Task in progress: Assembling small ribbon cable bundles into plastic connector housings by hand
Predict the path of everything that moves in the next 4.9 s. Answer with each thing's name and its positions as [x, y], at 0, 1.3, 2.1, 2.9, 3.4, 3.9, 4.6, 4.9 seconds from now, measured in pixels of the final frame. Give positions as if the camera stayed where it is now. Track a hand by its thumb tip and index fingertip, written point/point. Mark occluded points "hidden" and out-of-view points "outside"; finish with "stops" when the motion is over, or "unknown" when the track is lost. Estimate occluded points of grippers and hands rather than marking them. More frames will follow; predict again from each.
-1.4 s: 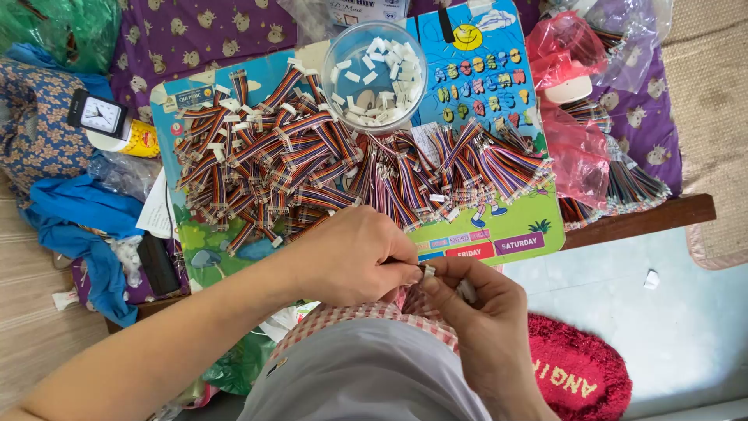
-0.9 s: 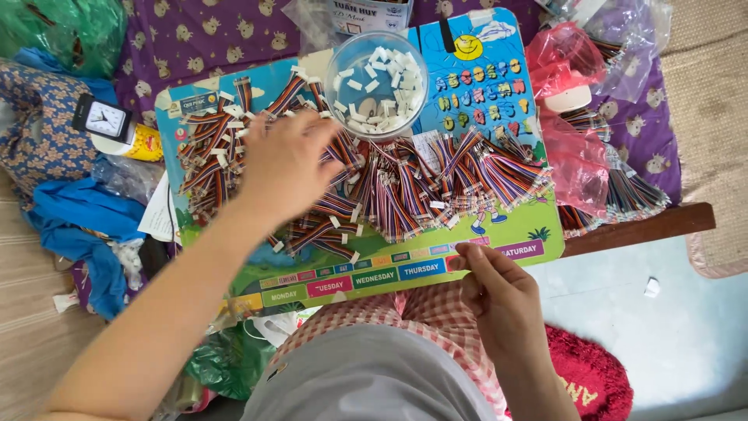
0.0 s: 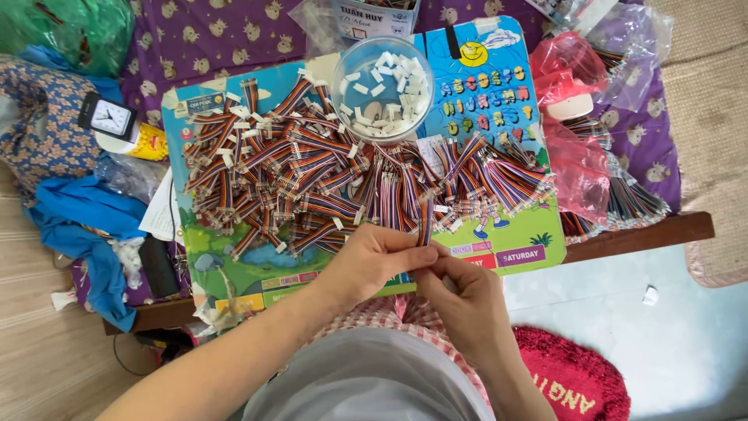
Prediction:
multicolored ribbon cable: [425, 222] [417, 287] [399, 302] [399, 296] [400, 294] [405, 300] [389, 299] [404, 306]
white connector housing: hidden [439, 285] [448, 299] [448, 295] [445, 293] [446, 300] [440, 307] [444, 311]
left hand: [434, 257]/[445, 250] [427, 297]/[421, 321] [432, 309]/[419, 326] [430, 300]/[412, 316] [428, 301]/[414, 316] [430, 312]/[411, 323] [420, 307]/[409, 322] [426, 314]/[416, 325]
right hand: [417, 265]/[444, 303] [453, 294]/[439, 273] [459, 307]/[444, 284] [460, 301]/[446, 284] [453, 302]/[438, 282] [456, 306]/[443, 287] [443, 315]/[435, 294] [452, 318]/[440, 301]

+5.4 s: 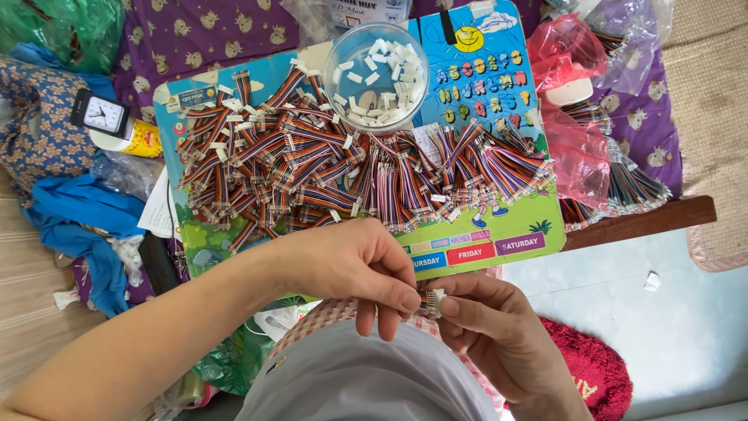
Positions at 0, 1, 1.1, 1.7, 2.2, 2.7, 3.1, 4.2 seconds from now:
multicolored ribbon cable: [397, 301] [408, 279] [409, 280] [393, 300] [396, 298] [393, 300] [396, 303] [405, 288]
white connector housing: [438, 302] [442, 287] [445, 283] [443, 298] [439, 299] [437, 302] [435, 305] [430, 286]
left hand: [416, 307]/[404, 320] [426, 289]/[415, 311] [425, 290]/[420, 307] [422, 304]/[409, 322] [420, 309]/[401, 321] [418, 307]/[402, 318] [418, 311]/[403, 321] [417, 294]/[396, 318]
right hand: [445, 306]/[436, 289] [456, 292]/[443, 266] [452, 294]/[442, 260] [451, 306]/[439, 279] [447, 306]/[435, 280] [445, 310]/[433, 285] [444, 311]/[431, 287] [434, 296]/[432, 277]

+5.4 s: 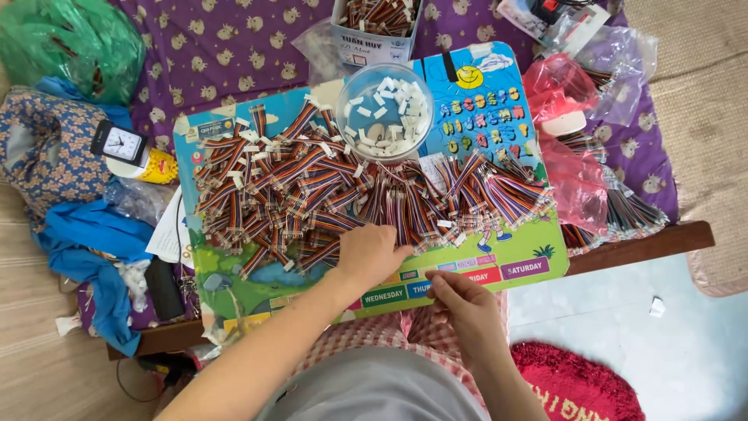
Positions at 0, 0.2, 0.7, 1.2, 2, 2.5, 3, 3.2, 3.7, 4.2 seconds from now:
multicolored ribbon cable: hidden hidden [409, 217] [418, 217] [412, 289] [417, 246] [421, 251] [411, 260] [392, 254] [383, 262]
white connector housing: hidden hidden hidden hidden hidden hidden [448, 249] [439, 258] [429, 237] [423, 244]
left hand: [416, 249]/[383, 256] [406, 243]/[389, 257] [406, 244]/[397, 246] [423, 247]/[435, 236] [444, 279]/[450, 287] [452, 219]/[455, 235] [449, 243]/[450, 266] [441, 245]/[439, 270] [416, 232]/[415, 251] [404, 237]/[403, 259]
right hand: [436, 282]/[425, 275] [424, 255]/[409, 260] [415, 249]/[411, 255] [420, 255]/[417, 274] [442, 250]/[433, 246] [464, 203]/[440, 202] [457, 255]/[441, 239] [442, 262]/[426, 256] [436, 237]/[419, 237] [430, 249]/[414, 240]

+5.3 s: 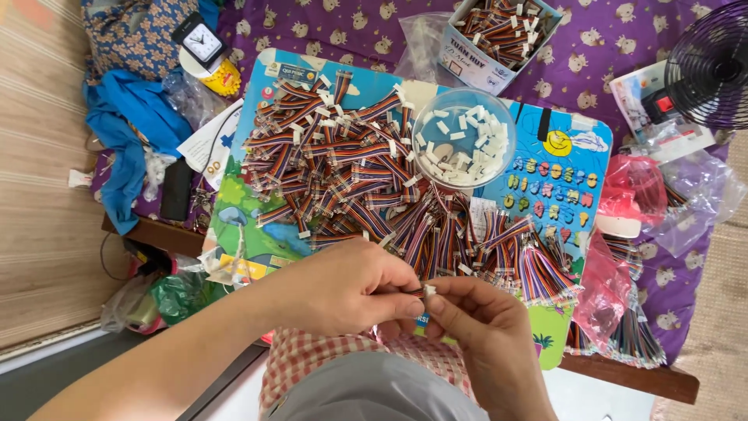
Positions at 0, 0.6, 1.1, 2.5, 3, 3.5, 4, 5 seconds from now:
multicolored ribbon cable: [395, 292] [392, 277] hidden hidden hidden hidden hidden hidden
multicolored ribbon cable: hidden hidden hidden hidden [414, 251] [427, 280] [419, 287] [387, 301]
white connector housing: [429, 292] [416, 283] hidden hidden hidden hidden hidden hidden
handful of white connector housings: hidden hidden hidden [488, 161] hidden hidden hidden [453, 330]
left hand: [423, 311]/[411, 332] [405, 287]/[375, 307] [352, 150]/[354, 136] [410, 273]/[390, 285] [412, 274]/[386, 296] [438, 343]/[398, 314] [435, 304]/[445, 305] [405, 307]/[405, 330]
right hand: [431, 304]/[427, 289] [412, 292]/[409, 284] [464, 137]/[477, 120] [490, 127]/[487, 118] [422, 279]/[425, 320] [417, 307]/[430, 341] [414, 326]/[388, 339] [443, 303]/[433, 287]

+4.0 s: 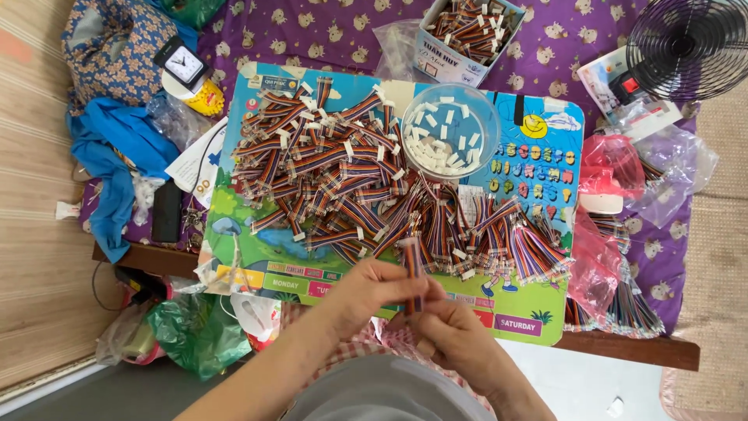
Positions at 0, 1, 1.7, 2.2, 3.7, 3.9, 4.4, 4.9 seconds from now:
multicolored ribbon cable: [413, 275] [382, 288] [390, 301] [392, 304] [392, 303] [388, 306] [388, 300] [389, 292]
white connector housing: hidden hidden [420, 303] [421, 302] [414, 309] [407, 312] [410, 304] [407, 294]
left hand: [428, 286]/[439, 288] [400, 291]/[402, 314] [404, 309]/[409, 323] [404, 310]/[408, 322] [400, 315]/[387, 333] [395, 312]/[385, 324] [397, 310]/[383, 333] [393, 297]/[374, 323]
right hand: [411, 314]/[388, 330] [437, 288]/[426, 274] [417, 311]/[405, 289] [427, 301]/[413, 305] [415, 313]/[414, 299] [408, 318]/[405, 303] [410, 313]/[410, 296] [403, 303]/[405, 293]

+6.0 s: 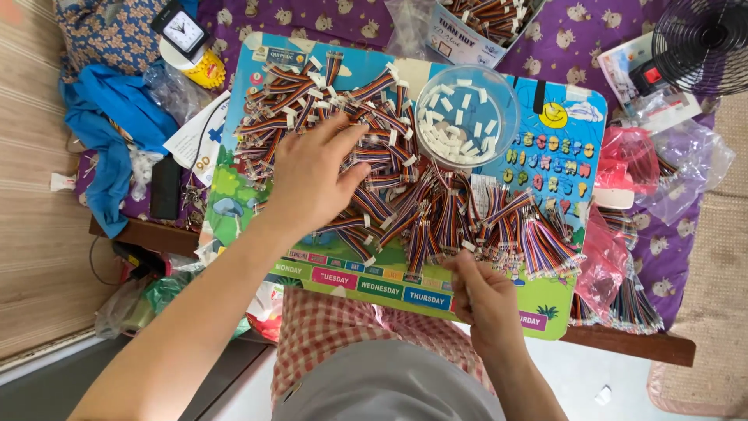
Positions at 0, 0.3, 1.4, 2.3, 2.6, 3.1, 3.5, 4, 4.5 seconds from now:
multicolored ribbon cable: hidden hidden [441, 253] [424, 296] [425, 314] [422, 267] [424, 291] [419, 300] [415, 296]
handful of white connector housings: hidden hidden hidden hidden hidden [480, 296] [471, 316] [485, 326] [493, 324]
left hand: [368, 166]/[364, 125] [422, 262]/[397, 273] [451, 282]/[461, 279] [450, 272]/[462, 274] [455, 290]/[466, 304] [439, 267]/[445, 284] [443, 297]/[443, 311] [437, 307]/[431, 322] [432, 301]/[419, 315]
right hand: [463, 257]/[445, 271] [432, 278]/[427, 280] [438, 295]/[436, 311] [475, 280]/[461, 294] [461, 265]/[444, 262] [484, 274]/[439, 241] [450, 282]/[441, 278] [452, 301]/[444, 292] [451, 300]/[442, 290]

